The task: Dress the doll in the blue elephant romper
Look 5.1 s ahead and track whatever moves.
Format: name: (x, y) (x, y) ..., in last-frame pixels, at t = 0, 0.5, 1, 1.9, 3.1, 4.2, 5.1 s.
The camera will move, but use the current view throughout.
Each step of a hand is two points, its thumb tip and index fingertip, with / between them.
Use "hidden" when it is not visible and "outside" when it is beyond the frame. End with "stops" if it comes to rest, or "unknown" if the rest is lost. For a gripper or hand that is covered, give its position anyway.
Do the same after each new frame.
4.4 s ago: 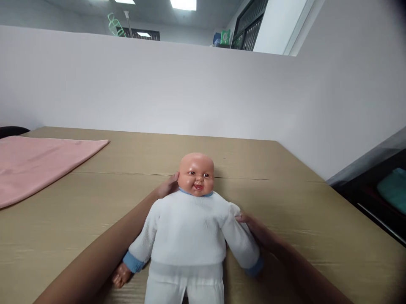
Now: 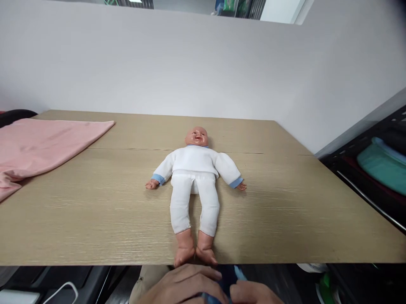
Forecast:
blue elephant romper: hidden (201, 286) (200, 270) (203, 260) (185, 254) (194, 248) (192, 224)

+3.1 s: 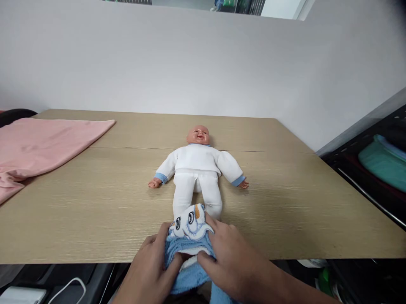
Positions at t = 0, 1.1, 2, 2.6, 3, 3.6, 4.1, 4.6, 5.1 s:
blue elephant romper: (190, 252) (198, 246) (196, 223) (198, 220) (202, 224) (202, 230) (199, 224) (214, 219) (215, 240)
left hand: (180, 246)/(179, 231) (182, 237)/(179, 224) (168, 210)/(175, 201) (181, 206)/(182, 181) (199, 213)/(196, 201) (193, 241)/(206, 222) (196, 220)/(207, 212) (201, 223)/(209, 214) (205, 236)/(206, 224)
right hand: (200, 251)/(190, 235) (198, 239)/(188, 222) (204, 218)/(201, 207) (214, 214)/(209, 206) (216, 225)/(224, 220) (220, 251)/(219, 244) (213, 244)/(210, 241) (224, 228)/(224, 219) (228, 248)/(224, 233)

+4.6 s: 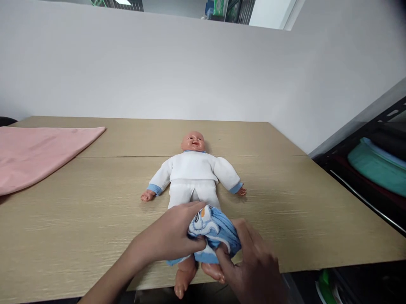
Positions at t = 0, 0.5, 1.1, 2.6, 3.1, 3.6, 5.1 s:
blue elephant romper: (213, 234) (215, 256) (210, 252) (208, 246) (204, 237) (197, 230) (196, 202)
left hand: (199, 241)/(207, 230) (204, 252)/(204, 239) (197, 249)/(203, 233) (199, 244)/(203, 243) (200, 244)/(189, 218) (171, 222)/(169, 216) (174, 178)/(177, 176)
right hand: (223, 243)/(223, 233) (228, 263)/(223, 246) (223, 273)/(220, 243) (224, 244)/(221, 238) (225, 251)/(223, 236) (220, 211)/(219, 213) unknown

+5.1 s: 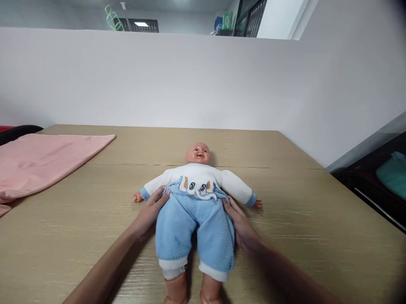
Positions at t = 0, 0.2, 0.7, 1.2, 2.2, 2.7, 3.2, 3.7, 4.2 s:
baby doll in white clothes: (197, 194) (196, 195) (197, 190) (199, 190) (199, 188) (202, 186) (203, 187) (201, 186) (202, 191)
blue elephant romper: (196, 218) (193, 219) (196, 209) (199, 209) (199, 208) (202, 207) stops
left hand: (174, 190)/(177, 187) (173, 184)/(175, 190) (177, 177)/(174, 182) (176, 184)/(180, 181) (180, 182)/(180, 186) (178, 183)/(182, 178) (179, 181)/(184, 180) (176, 175)/(178, 177) (177, 182)/(176, 182)

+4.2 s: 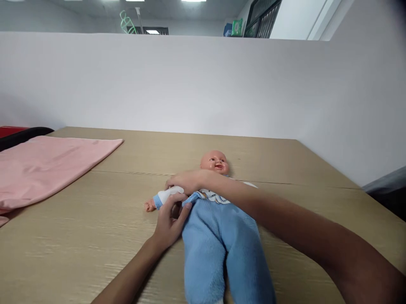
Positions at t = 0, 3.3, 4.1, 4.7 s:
baby doll in white clothes: (216, 211) (222, 212) (222, 209) (225, 210)
left hand: (189, 203)/(188, 201) (203, 177)/(200, 177) (194, 195)/(199, 184) (214, 183)/(217, 171)
right hand: (179, 197)/(168, 194) (202, 176)/(208, 180) (224, 187)/(229, 198) (275, 219)/(276, 200)

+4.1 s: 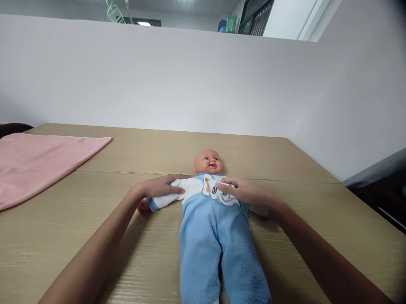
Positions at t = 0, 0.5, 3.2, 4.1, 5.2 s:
blue elephant romper: (217, 231) (219, 233) (220, 237) stops
left hand: (185, 193)/(191, 182) (205, 181)/(208, 169) (223, 181)/(229, 177) (187, 196)/(185, 200) (191, 198)/(189, 203)
right hand: (215, 184)/(221, 195) (264, 214)/(265, 196) (259, 200)/(250, 192) (241, 204)/(239, 209) (237, 198)/(239, 205)

